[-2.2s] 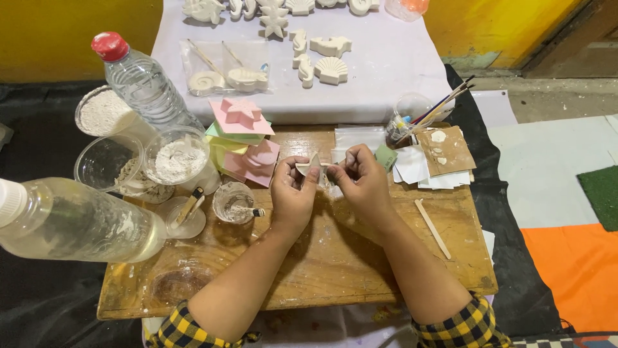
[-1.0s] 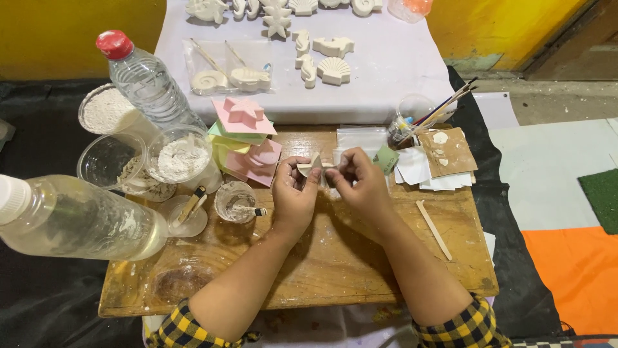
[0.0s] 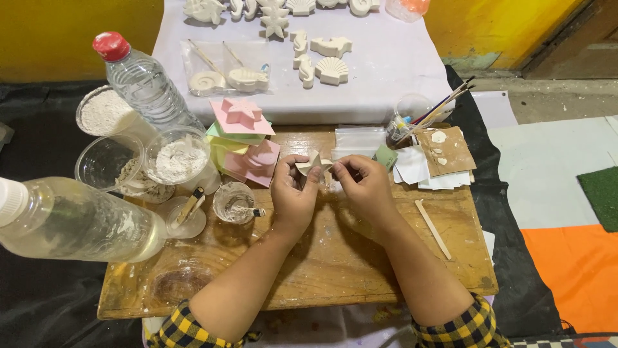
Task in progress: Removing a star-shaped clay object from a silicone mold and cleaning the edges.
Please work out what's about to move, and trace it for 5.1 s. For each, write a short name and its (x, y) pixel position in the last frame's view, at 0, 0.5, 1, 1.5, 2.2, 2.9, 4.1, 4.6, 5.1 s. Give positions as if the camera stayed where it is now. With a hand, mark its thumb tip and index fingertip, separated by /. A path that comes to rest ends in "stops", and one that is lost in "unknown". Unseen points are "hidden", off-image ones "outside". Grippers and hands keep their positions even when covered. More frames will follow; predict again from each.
small gray sandpaper scrap: (334, 162) (338, 154) (335, 155) (339, 151) (342, 153) (342, 152) (329, 177) stops
right hand: (333, 163)/(331, 169) (324, 173)/(333, 166) (323, 171)/(327, 163) (327, 167)/(333, 164) (332, 163)/(337, 165) (329, 167)/(336, 164) (334, 165)/(340, 168) (331, 167)/(339, 169) (330, 170)/(338, 173)

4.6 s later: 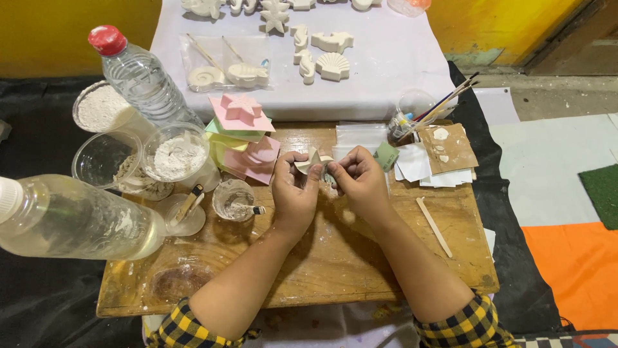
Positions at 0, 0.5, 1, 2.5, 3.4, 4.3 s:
white plaster star: (312, 164) (313, 165) (313, 166) (315, 171) (320, 174) (319, 175)
left hand: (314, 164)/(299, 158) (315, 165)/(300, 158) (316, 166)/(303, 160) (318, 165)/(313, 153) (324, 172)/(324, 158) (324, 173)/(323, 161)

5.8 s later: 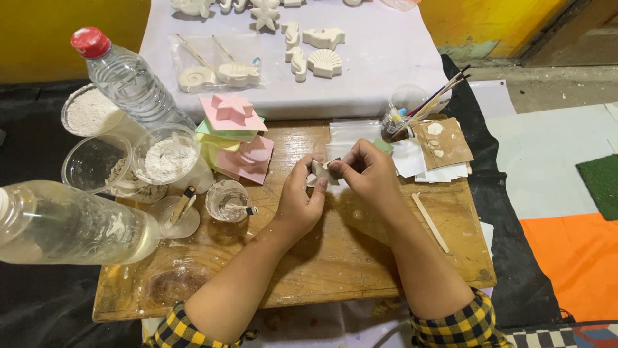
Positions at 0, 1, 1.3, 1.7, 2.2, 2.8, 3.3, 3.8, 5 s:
small gray sandpaper scrap: (335, 169) (341, 161) (353, 155) (344, 162) (331, 170) (331, 173) (333, 172) (338, 165) (330, 172)
left hand: (324, 178)/(323, 157) (322, 178)/(314, 155) (316, 172)/(311, 149) (320, 172)/(319, 157) (330, 182)/(321, 161) (329, 185)/(325, 162) (332, 189)/(326, 165) (332, 186)/(321, 157) (331, 190)/(322, 166)
right hand: (329, 161)/(342, 165) (336, 157)/(347, 157) (353, 147)/(352, 149) (340, 155)/(340, 151) (332, 173)/(338, 167) (330, 176)/(338, 171) (334, 171)/(343, 166) (335, 165)/(344, 156) (326, 172)/(336, 172)

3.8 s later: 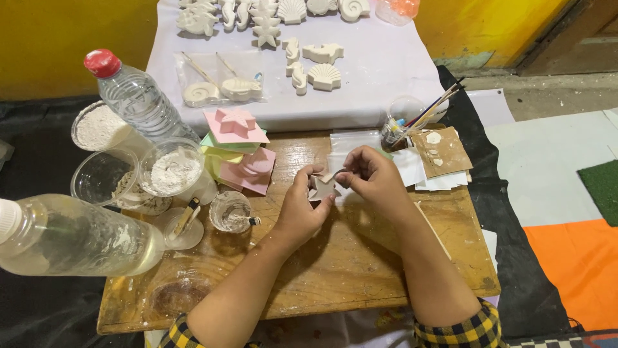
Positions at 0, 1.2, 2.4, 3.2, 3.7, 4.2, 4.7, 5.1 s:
white plaster star: (323, 188) (321, 190) (323, 189) (312, 184) (317, 181) (316, 176) (324, 183) (320, 183)
small gray sandpaper scrap: (339, 176) (331, 182) (334, 183) (399, 179) (439, 177) stops
green sandpaper piece: hidden hidden hidden (362, 173) (357, 174) (354, 160) (344, 175) (339, 180)
left hand: (333, 196)/(322, 168) (332, 200)/(323, 177) (334, 199)/(325, 177) (323, 181)/(312, 170) (325, 192)/(309, 170) (313, 177)/(312, 162) (327, 190)/(322, 166) (327, 192)/(319, 165)
right hand: (335, 176)/(344, 167) (327, 183)/(337, 183) (334, 177)/(345, 179) (423, 164)/(426, 166) (354, 183)/(368, 168) (355, 160)/(353, 147) (342, 172)/(347, 167) (335, 180)/(341, 175)

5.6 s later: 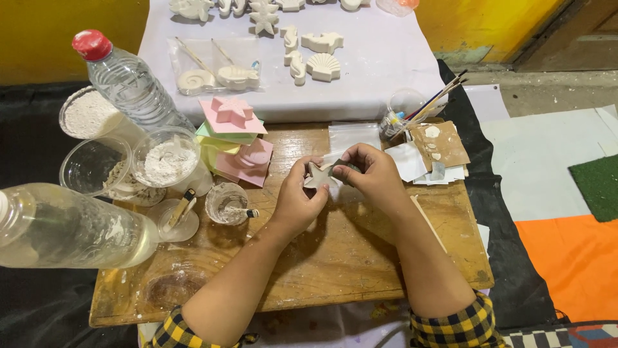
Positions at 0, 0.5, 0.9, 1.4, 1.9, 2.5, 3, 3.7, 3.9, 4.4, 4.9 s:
right hand: (334, 169)/(343, 164) (330, 170)/(341, 165) (330, 174)/(342, 168) (329, 177)/(339, 171) (331, 184)/(341, 177) (330, 182)/(341, 174) (327, 173)/(339, 167) (331, 172)/(343, 167) (334, 167)/(346, 164) (328, 171)/(340, 167) (325, 174)/(337, 170)

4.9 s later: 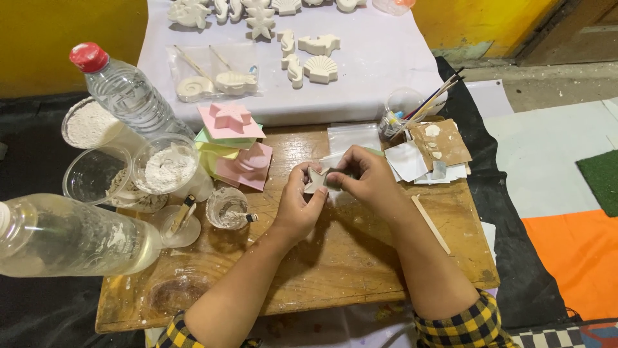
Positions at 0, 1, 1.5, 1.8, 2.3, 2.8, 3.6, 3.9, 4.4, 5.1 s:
green sandpaper piece: (337, 179) (357, 159) (347, 171) (344, 175) stops
left hand: (327, 191)/(324, 171) (319, 181)/(316, 167) (319, 180)/(317, 164) (326, 187)/(322, 171) (322, 184)/(319, 170) (324, 185)/(322, 170) (321, 184)/(321, 171) (320, 182)/(318, 169) (325, 186)/(323, 172) (327, 187)/(327, 174)
right hand: (324, 177)/(336, 173) (349, 154)/(357, 149) (338, 170)/(344, 161) (331, 175)/(339, 167) stops

